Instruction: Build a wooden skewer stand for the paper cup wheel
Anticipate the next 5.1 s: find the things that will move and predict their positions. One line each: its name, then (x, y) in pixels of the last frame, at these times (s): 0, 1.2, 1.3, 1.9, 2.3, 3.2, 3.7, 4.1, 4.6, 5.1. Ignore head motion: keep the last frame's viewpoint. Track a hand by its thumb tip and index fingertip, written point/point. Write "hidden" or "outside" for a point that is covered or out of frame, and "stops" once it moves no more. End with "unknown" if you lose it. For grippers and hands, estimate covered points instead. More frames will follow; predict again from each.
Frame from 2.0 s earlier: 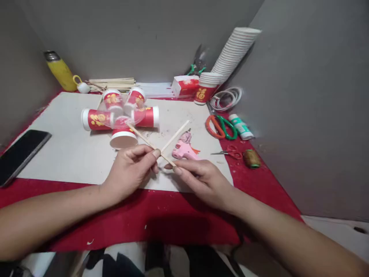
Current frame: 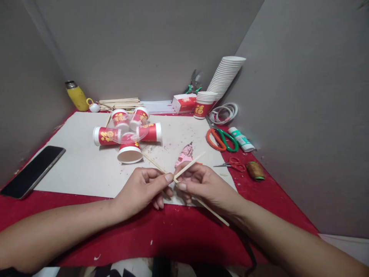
crossed wooden skewers: (174, 178) (175, 177) (173, 176) (163, 164) (161, 161) (162, 163) (164, 165) (165, 164) (163, 163) (157, 156)
pink hot glue gun: (184, 158) (184, 158) (184, 158) (184, 158) (193, 163) (227, 167) (221, 170) (218, 171) (221, 172) (207, 157)
left hand: (176, 176)/(173, 194) (176, 175)/(171, 186) (175, 174)/(169, 187) (162, 162)/(158, 174) (161, 160)/(157, 171) (162, 163)/(158, 174) (164, 165)/(160, 176) (165, 165)/(161, 176) (163, 164)/(161, 175) (157, 156)/(155, 165)
right hand: (175, 186)/(175, 177) (179, 189)/(178, 176) (178, 190)/(180, 179) (196, 165)/(206, 165) (195, 167)/(200, 164) (210, 181)/(206, 190) (205, 183)/(198, 185) (204, 185)/(187, 171) (204, 183)/(188, 173) (200, 165)/(202, 165)

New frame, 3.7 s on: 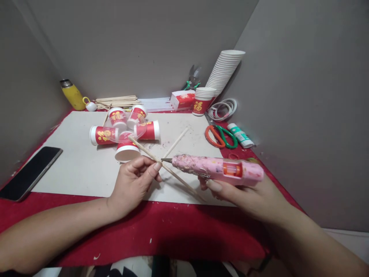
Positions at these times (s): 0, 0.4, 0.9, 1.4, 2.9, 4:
crossed wooden skewers: (161, 163) (162, 162) (160, 162) (154, 154) (160, 161) (162, 164)
pink hot glue gun: (218, 168) (214, 169) (217, 171) (205, 155) (189, 164) (189, 164)
left hand: (161, 163)/(158, 174) (162, 163)/(158, 174) (160, 162)/(158, 174) (154, 154)/(152, 164) (158, 162)/(156, 176) (162, 163)/(159, 177)
right hand: (202, 181)/(195, 183) (201, 183)/(184, 169) (201, 181)/(185, 171) (198, 162)/(200, 162) (182, 181)/(176, 188) (180, 183)/(179, 188)

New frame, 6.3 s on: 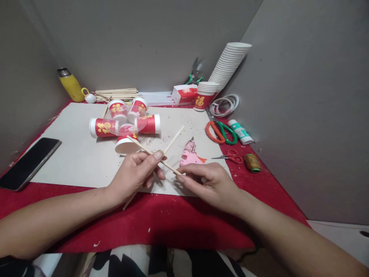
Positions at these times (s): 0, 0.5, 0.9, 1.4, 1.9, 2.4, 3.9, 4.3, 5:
crossed wooden skewers: (160, 159) (159, 159) (158, 159) (158, 163) (162, 163) (165, 157) (170, 181) (156, 160) (152, 151)
left hand: (163, 153)/(162, 176) (166, 158)/(163, 163) (165, 158)/(163, 164) (165, 163)/(163, 174) (170, 166)/(169, 169) (170, 163)/(166, 159) (166, 189)/(176, 181) (157, 165)/(160, 162) (155, 153)/(155, 157)
right hand: (179, 177)/(174, 178) (181, 176)/(176, 178) (183, 176)/(180, 175) (179, 181)/(176, 184) (178, 181)/(175, 183) (182, 175)/(178, 178) (194, 164)/(190, 168) (195, 163)/(191, 167) (184, 168)/(179, 164)

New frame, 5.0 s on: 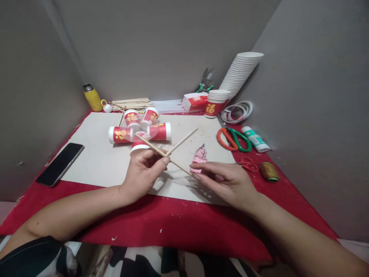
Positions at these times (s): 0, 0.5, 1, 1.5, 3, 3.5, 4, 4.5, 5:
crossed wooden skewers: (166, 157) (163, 152) (160, 148) (159, 147) (162, 153) (162, 153) (165, 155) (167, 157) (168, 159)
left hand: (169, 159)/(169, 162) (167, 153)/(166, 157) (163, 150)/(163, 151) (163, 149)/(161, 152) (166, 152)/(166, 159) (166, 153)/(166, 160) (169, 155)/(168, 160) (170, 157)/(168, 162) (173, 158)/(169, 162)
right hand: (196, 173)/(191, 169) (201, 170)/(195, 167) (205, 165)/(197, 163) (204, 163)/(196, 163) (188, 186)/(187, 191) (189, 185)/(190, 193) (187, 191)/(191, 200) (193, 185)/(185, 182) (193, 183)/(185, 181)

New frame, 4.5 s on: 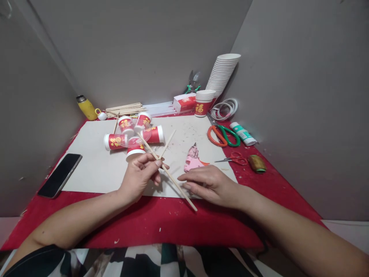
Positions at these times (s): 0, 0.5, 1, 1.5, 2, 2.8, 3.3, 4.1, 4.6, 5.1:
crossed wooden skewers: (159, 160) (160, 162) (164, 165) (160, 164) (154, 162) (153, 157) (153, 157) (153, 155) (156, 156) (158, 159)
clear bag of rubber bands: hidden hidden (128, 135) (128, 135) (126, 136) (168, 128) (181, 143) (167, 142) stops
left hand: (162, 160)/(161, 165) (164, 161)/(162, 165) (168, 164)/(164, 168) (162, 163)/(162, 169) (157, 164)/(157, 168) (156, 157)/(154, 162) (158, 158)/(155, 163) (156, 157)/(154, 160) (162, 161)/(161, 162) (161, 162)/(163, 165)
right hand: (185, 184)/(178, 182) (185, 182)/(178, 181) (185, 178)/(178, 178) (193, 149)/(193, 153) (140, 137)/(137, 136) (173, 112)/(181, 117) (179, 130)/(180, 124) (160, 169)/(159, 168) (161, 167)/(164, 174) (163, 166)/(157, 162)

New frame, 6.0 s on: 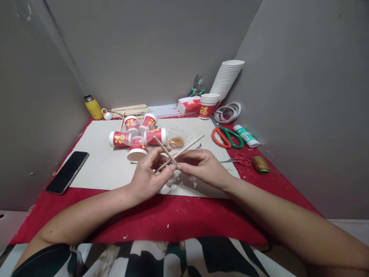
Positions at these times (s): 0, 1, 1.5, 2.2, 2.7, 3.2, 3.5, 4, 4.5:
crossed wooden skewers: (172, 159) (176, 163) (172, 162) (172, 174) (166, 173) stops
clear bag of rubber bands: (176, 142) (176, 142) (176, 142) (177, 139) (199, 128) (194, 118) (190, 114) (192, 138) (190, 141)
left hand: (175, 166)/(172, 153) (183, 172)/(176, 162) (178, 162)/(174, 160) (177, 172)/(172, 175) (166, 174)/(165, 176) (167, 134)/(157, 159) (186, 123)/(185, 123) (189, 134)/(177, 144) (182, 123)/(182, 132)
right hand: (175, 167)/(172, 166) (176, 170)/(173, 167) (176, 169)/(172, 168) (181, 144)/(180, 144) (200, 134)/(198, 129) (194, 128)/(193, 121) (189, 125)/(187, 116) (197, 116)/(191, 109) (197, 117)/(193, 123)

